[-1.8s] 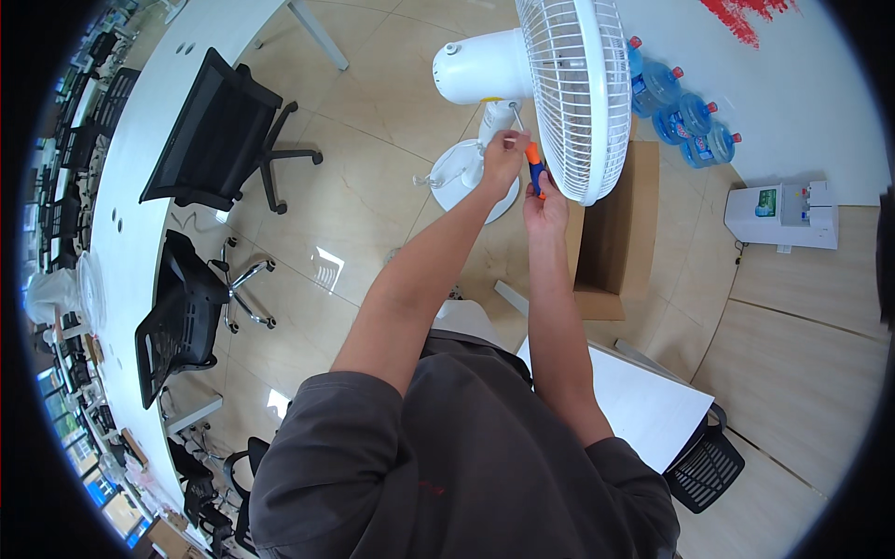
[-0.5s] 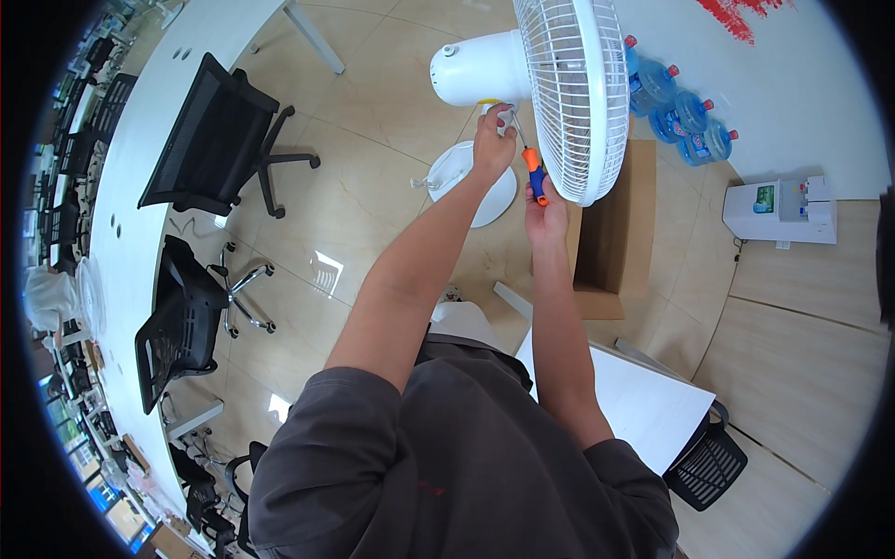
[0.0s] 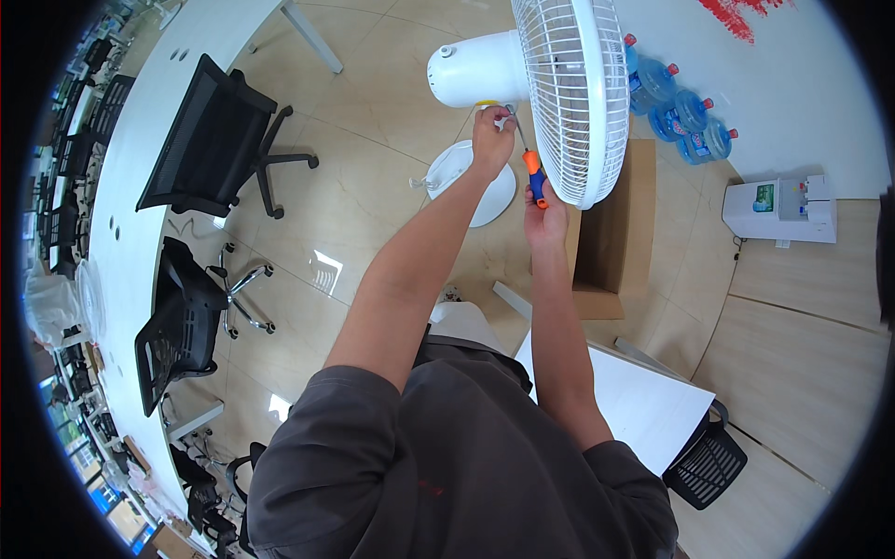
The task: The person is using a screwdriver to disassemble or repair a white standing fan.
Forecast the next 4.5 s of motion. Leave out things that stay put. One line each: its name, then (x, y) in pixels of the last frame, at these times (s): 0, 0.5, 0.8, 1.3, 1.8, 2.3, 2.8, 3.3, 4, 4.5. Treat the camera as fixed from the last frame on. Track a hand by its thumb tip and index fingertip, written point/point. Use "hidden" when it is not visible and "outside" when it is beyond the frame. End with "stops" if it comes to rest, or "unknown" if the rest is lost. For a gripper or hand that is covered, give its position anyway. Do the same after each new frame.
orange and blue screwdriver: (533, 164) (535, 171) (547, 206) (557, 235) (548, 226) (527, 174) (525, 169) (529, 172) (531, 166) (537, 174)
left hand: (512, 122)/(507, 113) (511, 117)/(511, 123) (515, 116)/(514, 123) (519, 117)/(516, 123) (511, 116)/(519, 121) (512, 142)/(517, 152) (521, 149)/(518, 149) (532, 156)/(532, 162) (530, 157)/(533, 150) (505, 119)/(511, 127)
right hand: (550, 181)/(554, 174) (551, 192)/(558, 181) (566, 225)/(563, 218) (573, 255)/(571, 249) (566, 246)/(563, 242) (545, 195)/(541, 192) (543, 190)/(540, 188) (541, 182)/(545, 176) (547, 187)/(553, 183) (549, 195)/(553, 192)

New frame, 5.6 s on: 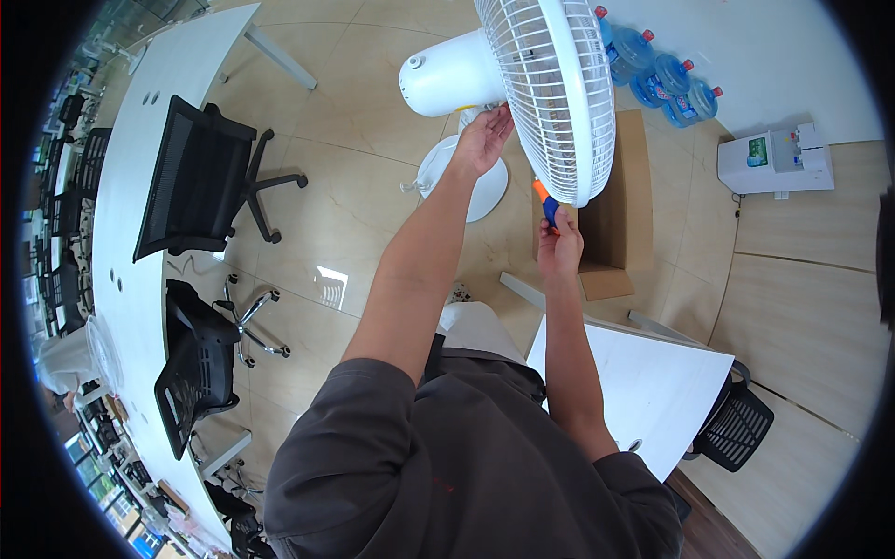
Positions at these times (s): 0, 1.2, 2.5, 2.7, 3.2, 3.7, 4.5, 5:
orange and blue screwdriver: (541, 191) hidden (542, 196) (541, 196) (540, 198) (541, 198) (553, 205) (595, 305)
long silver screw: (491, 108) (488, 103) (482, 102) (482, 101) (481, 103) (484, 105) (494, 120) (550, 298)
left hand: (494, 110)/(501, 108) (490, 103)/(498, 107) (488, 104)/(495, 111) (489, 103)/(492, 109) (489, 100)/(491, 112) (488, 114)/(496, 106) (499, 124)/(508, 124) (541, 308)/(537, 300)

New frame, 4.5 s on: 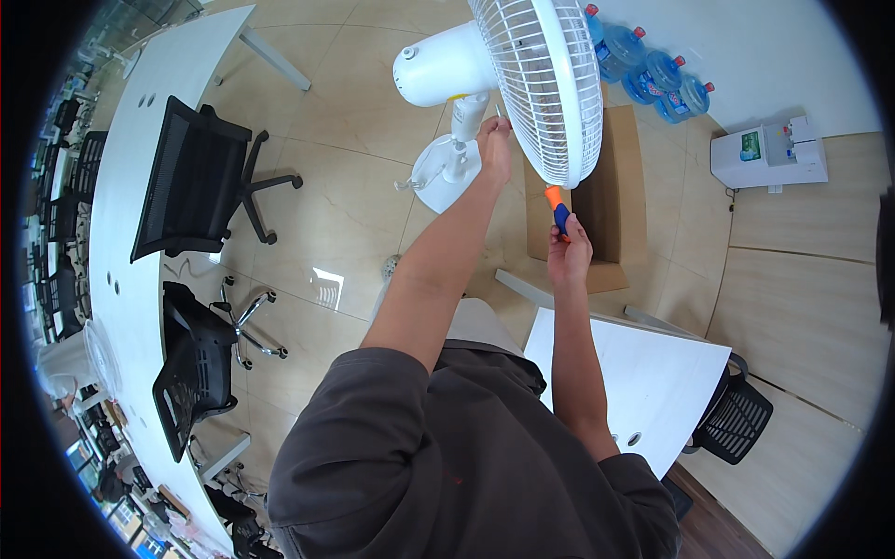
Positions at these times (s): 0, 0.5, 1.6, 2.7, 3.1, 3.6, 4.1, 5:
orange and blue screwdriver: (554, 196) (596, 291) (521, 435) (472, 517) (540, 483) (519, 374) (523, 163) (508, 146)
long silver screw: (498, 116) (556, 285) (595, 410) (543, 512) (543, 512) hidden hidden hidden
left hand: (502, 120)/(510, 120) (545, 295)/(540, 288) (580, 399)/(583, 395) (538, 496)/(544, 493) (523, 424)/(524, 421) (364, 301)/(362, 299) (411, 107)/(419, 107) (484, 75)/(496, 67)
right hand: (573, 215)/(569, 214) (611, 316)/(605, 313) (513, 451)/(510, 449) (476, 526)/(475, 523) (543, 496)/(543, 495) (526, 396)/(528, 385) (538, 186)/(540, 184) (521, 168)/(524, 170)

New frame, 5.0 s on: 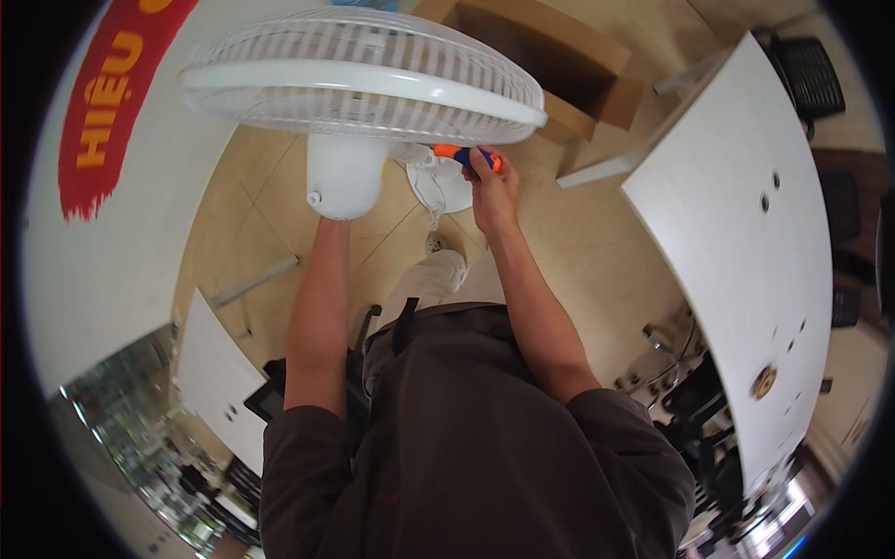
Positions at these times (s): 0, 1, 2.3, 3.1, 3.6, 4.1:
orange and blue screwdriver: (446, 151) (477, 136) (448, 132) (444, 136) (517, 130) (502, 122)
left hand: (357, 138)/(354, 119) (372, 145)/(380, 132) (345, 161)/(348, 141) (360, 156)/(368, 144) (394, 153)/(389, 136) (394, 154)/(390, 135)
right hand: (476, 151)/(480, 147) (510, 132)/(509, 138) (485, 123)/(478, 115) (483, 133)/(484, 130) (524, 120)/(515, 114) (516, 116)/(510, 116)

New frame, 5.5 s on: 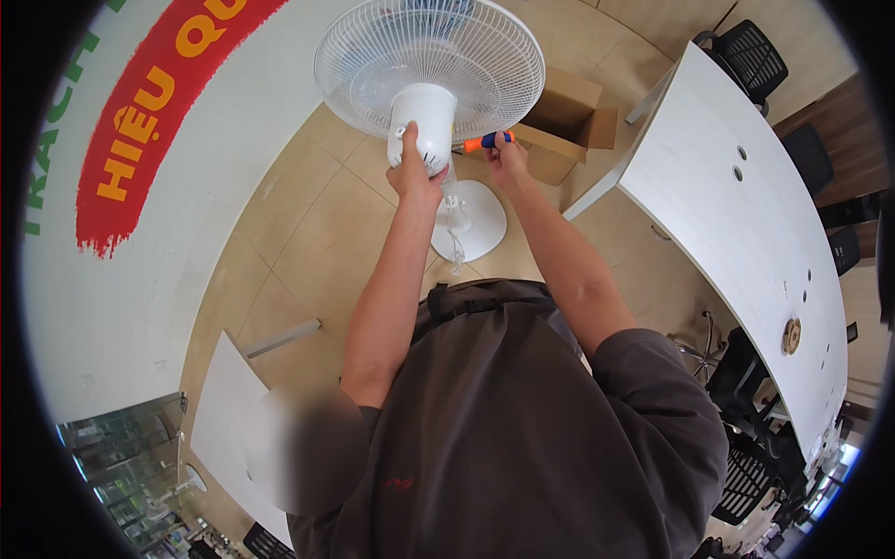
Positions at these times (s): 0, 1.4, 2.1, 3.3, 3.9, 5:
orange and blue screwdriver: (473, 144) (545, 132) (526, 129) (505, 129) (525, 134) hidden
left hand: (414, 126)/(412, 145) (448, 161)/(436, 150) (450, 161)/(440, 150) (441, 157)/(434, 154) (448, 153)/(434, 155) (436, 154)/(433, 154)
right hand: (498, 132)/(497, 134) (542, 119)/(531, 115) (525, 116)/(516, 116) (509, 120)/(503, 124) (524, 119)/(516, 119) (520, 126)/(509, 122)

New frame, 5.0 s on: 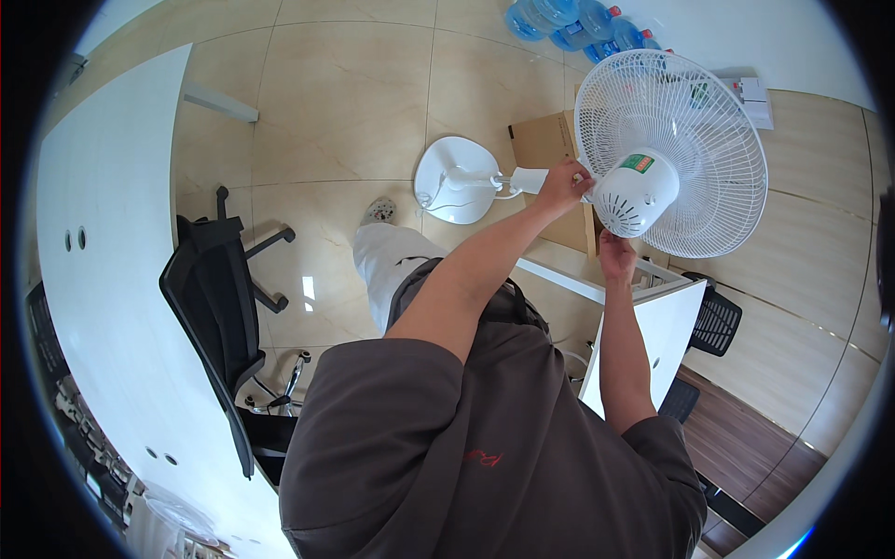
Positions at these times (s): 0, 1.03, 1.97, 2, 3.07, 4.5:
orange and blue screwdriver: hidden (615, 241) (616, 248) (618, 248) (520, 445) (571, 405)
silver metal bolt: (582, 182) (585, 179) hidden hidden (588, 408) hidden
left hand: (589, 185)/(586, 180) (584, 189)/(581, 182) (551, 163)/(557, 169) (544, 164)/(549, 169) (587, 413)/(587, 410) (489, 285)/(485, 284)
right hand: (628, 232)/(626, 221) (625, 236)/(624, 226) (631, 241)/(629, 237) (632, 243)/(629, 241) (534, 451)/(530, 445) (588, 392)/(578, 393)

